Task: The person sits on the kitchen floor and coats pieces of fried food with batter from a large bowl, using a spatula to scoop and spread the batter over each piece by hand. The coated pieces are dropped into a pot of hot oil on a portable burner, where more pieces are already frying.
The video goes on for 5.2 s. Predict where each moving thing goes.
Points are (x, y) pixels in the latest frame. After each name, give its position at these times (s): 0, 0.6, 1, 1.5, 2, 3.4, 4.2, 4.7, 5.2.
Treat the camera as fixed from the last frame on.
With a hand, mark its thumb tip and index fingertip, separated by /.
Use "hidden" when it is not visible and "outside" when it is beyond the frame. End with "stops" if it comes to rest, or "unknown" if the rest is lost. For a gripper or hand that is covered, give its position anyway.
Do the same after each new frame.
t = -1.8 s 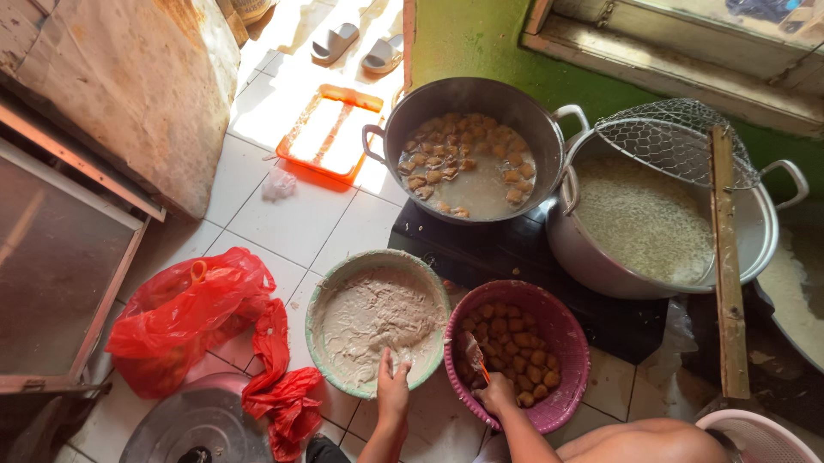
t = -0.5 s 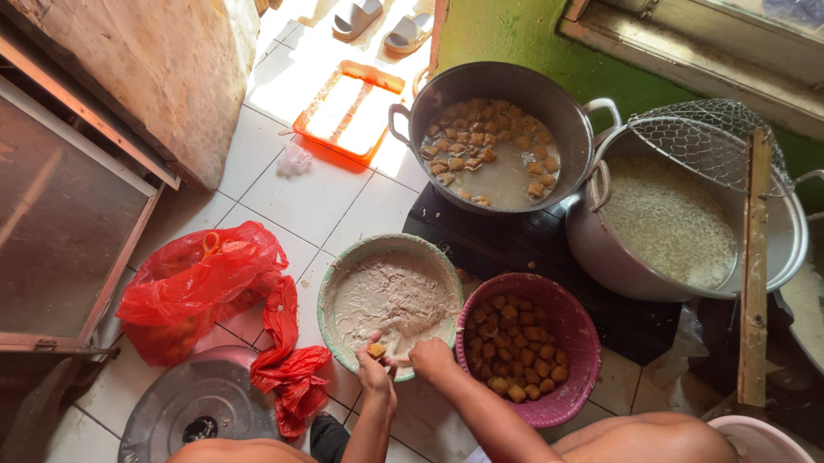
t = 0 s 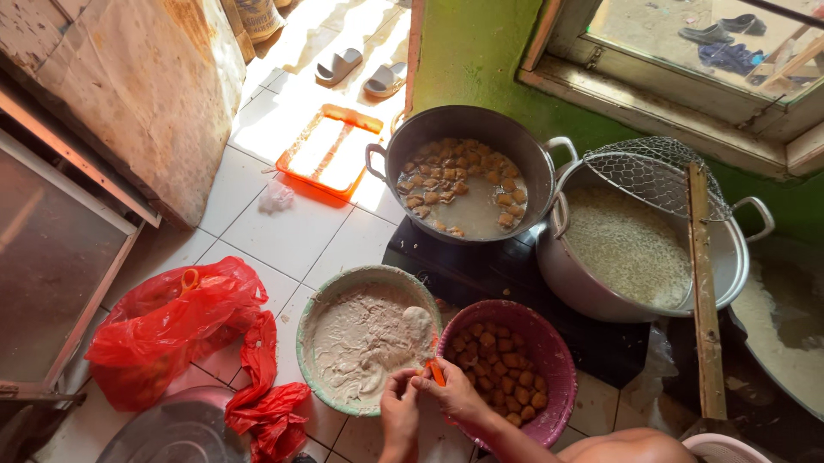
orange spatula: (427, 350) (436, 342) (440, 337) (433, 346) (454, 340) (503, 356) (474, 370) (429, 351) (396, 368)
fried tofu piece: (415, 376) (421, 381) (407, 354) (414, 342) (392, 339) hidden hidden hidden hidden
left hand: (412, 369)/(411, 363) (414, 380)/(419, 366) (402, 358)/(404, 359) (418, 363)/(397, 324) (402, 343)/(380, 310) (366, 329)/(375, 318) (399, 380)/(405, 367) (404, 370)/(418, 372) (372, 375)/(384, 370)
right hand: (418, 380)/(429, 382) (431, 372)/(427, 374) (445, 361)/(438, 376) (451, 360)/(445, 362) (470, 352)/(470, 346) (469, 370)/(477, 368) (454, 388)/(459, 382) (403, 384)/(403, 373) (406, 374)/(407, 369)

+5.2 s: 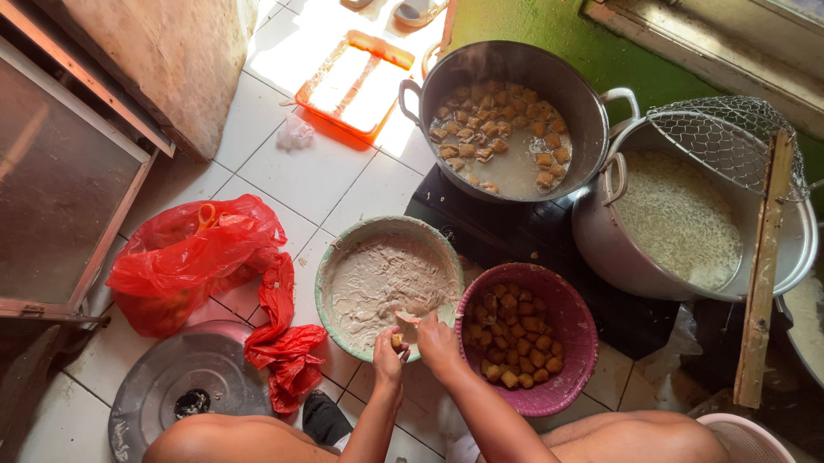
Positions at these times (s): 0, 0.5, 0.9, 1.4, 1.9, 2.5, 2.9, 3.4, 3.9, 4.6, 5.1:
orange spatula: (412, 320) (415, 337) (448, 308) (456, 300) (460, 300) (470, 295) (471, 296) (459, 303) (462, 301) (471, 300) (443, 314)
fried tofu piece: (398, 341) (397, 341) (425, 335) (426, 331) (439, 328) (443, 328) (444, 332) (427, 297) (426, 292) (410, 295) (414, 298)
left hand: (387, 324)/(399, 320) (387, 325)/(401, 322) (418, 327)/(422, 322) (429, 332)/(426, 326) (430, 332)/(435, 325) (446, 337)/(439, 328) (440, 331)/(446, 322) (418, 297)/(419, 298) (413, 302)/(415, 273) (422, 305)/(403, 266) (419, 304)/(397, 267)
right hand: (421, 326)/(422, 322) (410, 344)/(402, 336) (439, 330)/(442, 335) (440, 334)/(442, 334) (440, 334)/(447, 331) (450, 326)/(447, 326) (457, 326)/(450, 325) (471, 321)/(451, 341) (482, 313)/(478, 314) (492, 314)/(493, 309) (461, 331)/(452, 339)

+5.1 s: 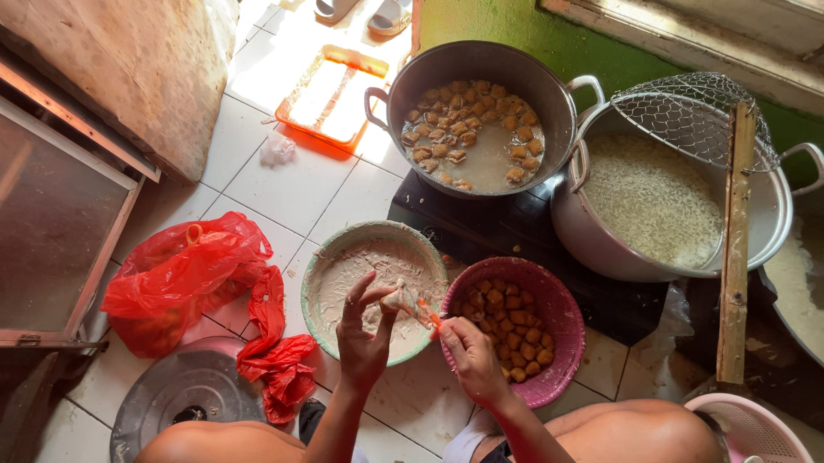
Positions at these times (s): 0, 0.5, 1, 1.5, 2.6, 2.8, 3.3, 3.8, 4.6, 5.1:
orange spatula: (425, 314) (474, 289) (533, 278) (508, 308) (395, 325) (378, 352) (428, 314) (440, 299) (422, 313) (442, 305)
fried tofu piece: (391, 300) (411, 339) hidden hidden hidden hidden hidden hidden hidden hidden
fried tofu piece: hidden hidden hidden hidden (341, 329) (341, 333) (399, 338) (415, 339) (387, 299) (411, 308)
left hand: (397, 305)/(372, 270) (420, 336)/(408, 328) (414, 268)/(390, 239) (421, 340)/(406, 320) (338, 322)/(334, 311) (340, 329)/(330, 323) (399, 330)/(397, 327) (417, 338)/(412, 334) (385, 305)/(386, 306) (407, 326)/(405, 301)
right hand: (443, 328)/(436, 337) (485, 309)/(463, 321) (520, 296)/(510, 299) (486, 323)/(494, 317) (412, 331)/(409, 325) (396, 354)/(395, 357) (418, 349)/(427, 347) (425, 343)/(434, 335) (443, 324)/(430, 344) (455, 320)/(452, 312)

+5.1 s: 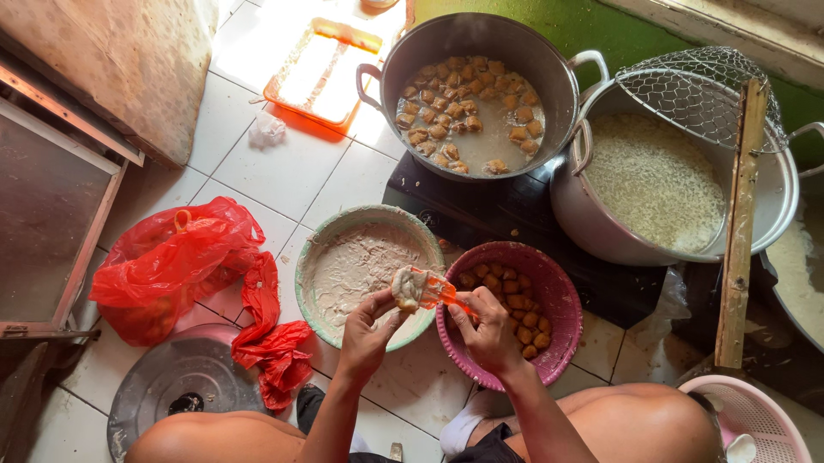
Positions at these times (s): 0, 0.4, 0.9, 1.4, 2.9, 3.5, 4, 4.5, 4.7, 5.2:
orange spatula: (439, 291) (433, 293) (415, 297) (477, 264) (509, 307) (412, 291) (376, 343) (427, 298) (449, 285) (431, 299)
fried tofu piece: (407, 295) (380, 289) (376, 290) (420, 192) hidden hidden hidden hidden hidden hidden
fried tofu piece: hidden hidden hidden hidden (484, 346) (381, 334) (332, 340) (416, 332) (431, 328) (398, 287)
left hand: (404, 312)/(401, 287) (393, 296)/(388, 280) (383, 300)/(381, 284) (404, 231)/(398, 220) (422, 332)/(425, 323) (364, 312)/(371, 307) (316, 329)/(325, 319) (414, 321)/(410, 314) (431, 326)/(435, 323) (393, 294)/(396, 292)
right hand: (452, 306)/(449, 298) (458, 306)/(459, 297) (440, 311)/(432, 316) (487, 285)/(467, 291) (485, 337)/(501, 340) (415, 313)/(415, 303) (399, 353)/(378, 344) (418, 340)/(431, 330) (438, 320)/(444, 324) (451, 312)/(437, 335)

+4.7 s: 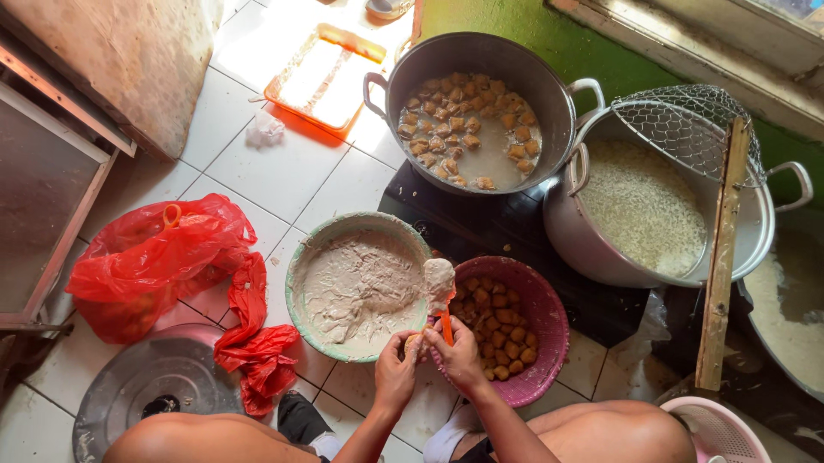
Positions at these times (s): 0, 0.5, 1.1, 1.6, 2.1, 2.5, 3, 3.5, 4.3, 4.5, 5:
orange spatula: (440, 296) (422, 309) (420, 300) (437, 309) (419, 325) (464, 284) (516, 276) (512, 306) (494, 296) (413, 313) (354, 343)
fried tofu piece: (420, 338) (389, 295) (401, 309) (407, 305) (382, 292) (393, 319) hidden hidden hidden hidden hidden
fried tofu piece: hidden hidden hidden hidden hidden hidden hidden hidden (463, 298) (389, 331) hidden
left hand: (420, 336)/(424, 334) (384, 302)/(387, 300) (402, 310)/(399, 295) (414, 318)/(407, 294) (377, 301)/(378, 286) (397, 322)/(400, 315) (448, 241)/(435, 209) (415, 345)/(406, 323) (417, 334)/(418, 325) (394, 319)/(393, 321) (422, 371)/(425, 374)
right hand: (427, 330)/(433, 335) (441, 323)/(427, 345) (445, 326)/(435, 336) (458, 328)/(462, 320) (444, 341)/(446, 336) (479, 310)/(467, 323) (521, 300)/(500, 304) (482, 311)/(482, 315) (460, 305)/(467, 300) (397, 338)/(397, 329) (374, 348)/(367, 344)

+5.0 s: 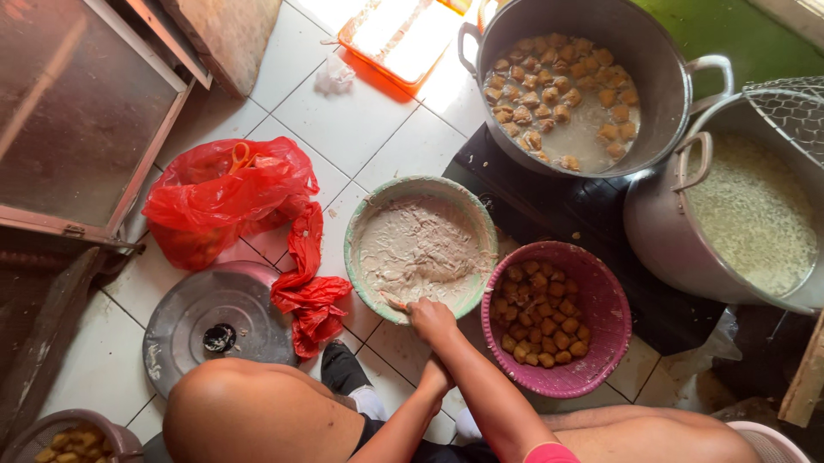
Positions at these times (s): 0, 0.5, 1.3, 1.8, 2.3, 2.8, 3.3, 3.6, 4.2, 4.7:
orange spatula: (398, 305) (401, 289) (485, 285) (496, 290) (483, 289) (582, 267) (587, 297) (556, 294) (475, 280) (425, 291)
fried tofu piece: hidden hidden (450, 289) (460, 282) (436, 276) (520, 151) hidden hidden hidden hidden
left hand: (465, 345)/(468, 347) (471, 340)/(469, 332) (462, 287)/(458, 273) (469, 299)/(461, 265) (440, 287)/(441, 272) (481, 200)/(460, 186) (466, 304)/(445, 273) (454, 330)/(440, 303) (434, 289)/(449, 288) (381, 289)/(383, 266)
right hand: (416, 313)/(410, 308) (411, 305)/(405, 307) (507, 310)/(494, 317) (515, 312)/(519, 298) (508, 314)/(500, 316) (582, 296)/(563, 300) (549, 292)/(554, 315) (542, 310)/(548, 316) (440, 307)/(447, 301) (444, 300)/(436, 289)

